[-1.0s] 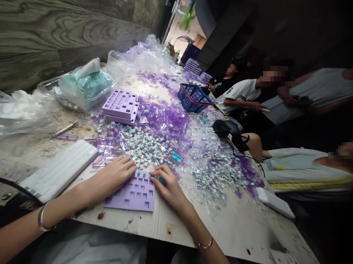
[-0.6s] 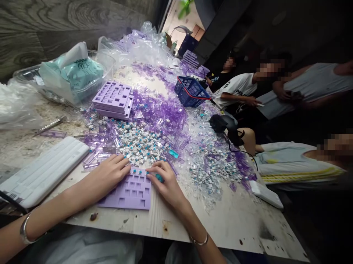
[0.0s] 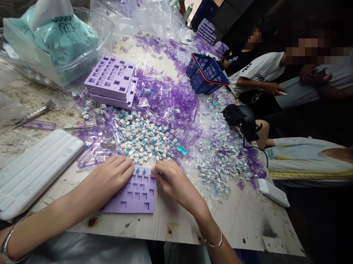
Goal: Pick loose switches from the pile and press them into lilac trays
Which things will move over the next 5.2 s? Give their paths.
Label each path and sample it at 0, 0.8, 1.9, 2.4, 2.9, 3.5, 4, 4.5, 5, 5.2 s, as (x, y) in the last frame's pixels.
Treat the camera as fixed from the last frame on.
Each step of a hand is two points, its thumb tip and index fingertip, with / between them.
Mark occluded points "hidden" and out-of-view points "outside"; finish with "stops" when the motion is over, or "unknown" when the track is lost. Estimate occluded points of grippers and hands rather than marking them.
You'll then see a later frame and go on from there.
lilac keyboard tray: (131, 191) (135, 184) (146, 199) (128, 202) (128, 197) (131, 193) (147, 179) stops
white switch with blue stem: hidden hidden hidden hidden (154, 148) (130, 191) (140, 174) (130, 174) stops
left hand: (124, 173)/(132, 171) (130, 170)/(131, 161) (134, 195)/(143, 188) (121, 193)/(124, 179) (125, 183)/(132, 175) (106, 223)/(117, 210) (130, 205)/(143, 194) (133, 205)/(141, 197) stops
right hand: (154, 172)/(157, 181) (162, 166)/(152, 166) (176, 169)/(163, 178) (147, 163)/(144, 159) (155, 151)/(153, 147) (134, 196)/(128, 185) (143, 178)/(138, 172) (134, 176)/(129, 172) (134, 172)/(136, 181) (137, 171)/(136, 181)

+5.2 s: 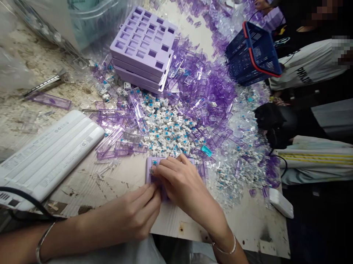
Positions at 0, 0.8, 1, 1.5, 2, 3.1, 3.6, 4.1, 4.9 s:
lilac keyboard tray: (169, 178) (169, 204) (167, 199) (167, 182) (178, 194) (183, 198) (201, 207) (186, 190) (188, 190)
white switch with blue stem: (153, 171) (147, 197) (145, 195) (145, 184) (160, 180) hidden (191, 190) hidden hidden
left hand: (153, 209)/(164, 196) (165, 242)/(160, 231) (165, 237)/(160, 228) (160, 211)/(165, 207) (159, 214)/(166, 212) unknown
right hand: (160, 170)/(158, 180) (189, 184)/(189, 166) (182, 172)/(188, 153) (181, 152)/(183, 137) (185, 145)/(192, 125) (171, 213)/(192, 177) (174, 215)/(211, 203) (175, 210)/(212, 185) (197, 183)/(202, 177)

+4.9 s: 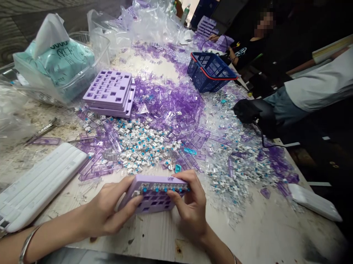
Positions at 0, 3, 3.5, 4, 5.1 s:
lilac keyboard tray: (156, 194) (153, 230) (150, 220) (152, 226) (153, 194)
white switch with blue stem: hidden hidden hidden (177, 167) (189, 167)
left hand: (136, 197)/(145, 185) (150, 203)/(142, 207) (152, 204)/(141, 205) (150, 196)/(145, 201) (139, 178)/(144, 175)

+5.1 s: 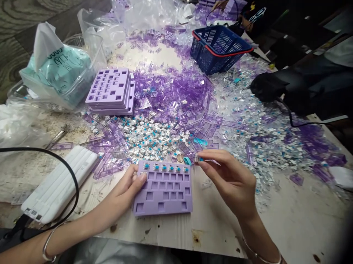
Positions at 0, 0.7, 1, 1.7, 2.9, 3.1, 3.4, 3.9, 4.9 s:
lilac keyboard tray: (163, 188) (159, 196) (160, 196) (159, 199) (160, 205) (159, 202) (159, 199) (163, 197) (159, 189)
white switch with blue stem: hidden hidden hidden hidden (148, 185) (145, 183) (144, 182) (146, 185) (132, 170)
white switch with blue stem: (199, 159) (155, 186) (156, 184) (157, 185) hidden hidden hidden hidden hidden
left hand: (147, 174)/(153, 171) (152, 181)/(152, 186) (154, 185)/(152, 189) (156, 180)/(154, 187) (158, 184)/(153, 184) (155, 183)/(152, 181) (155, 181)/(151, 180) (158, 189)/(160, 183) (147, 169)/(143, 173)
right hand: (200, 166)/(198, 159) (161, 185)/(156, 186) (164, 192)/(156, 186) (163, 186)/(160, 190) (161, 190)/(161, 184) (163, 188)/(167, 168) (159, 195)/(164, 174) (165, 197)/(170, 174) (207, 166)/(197, 154)

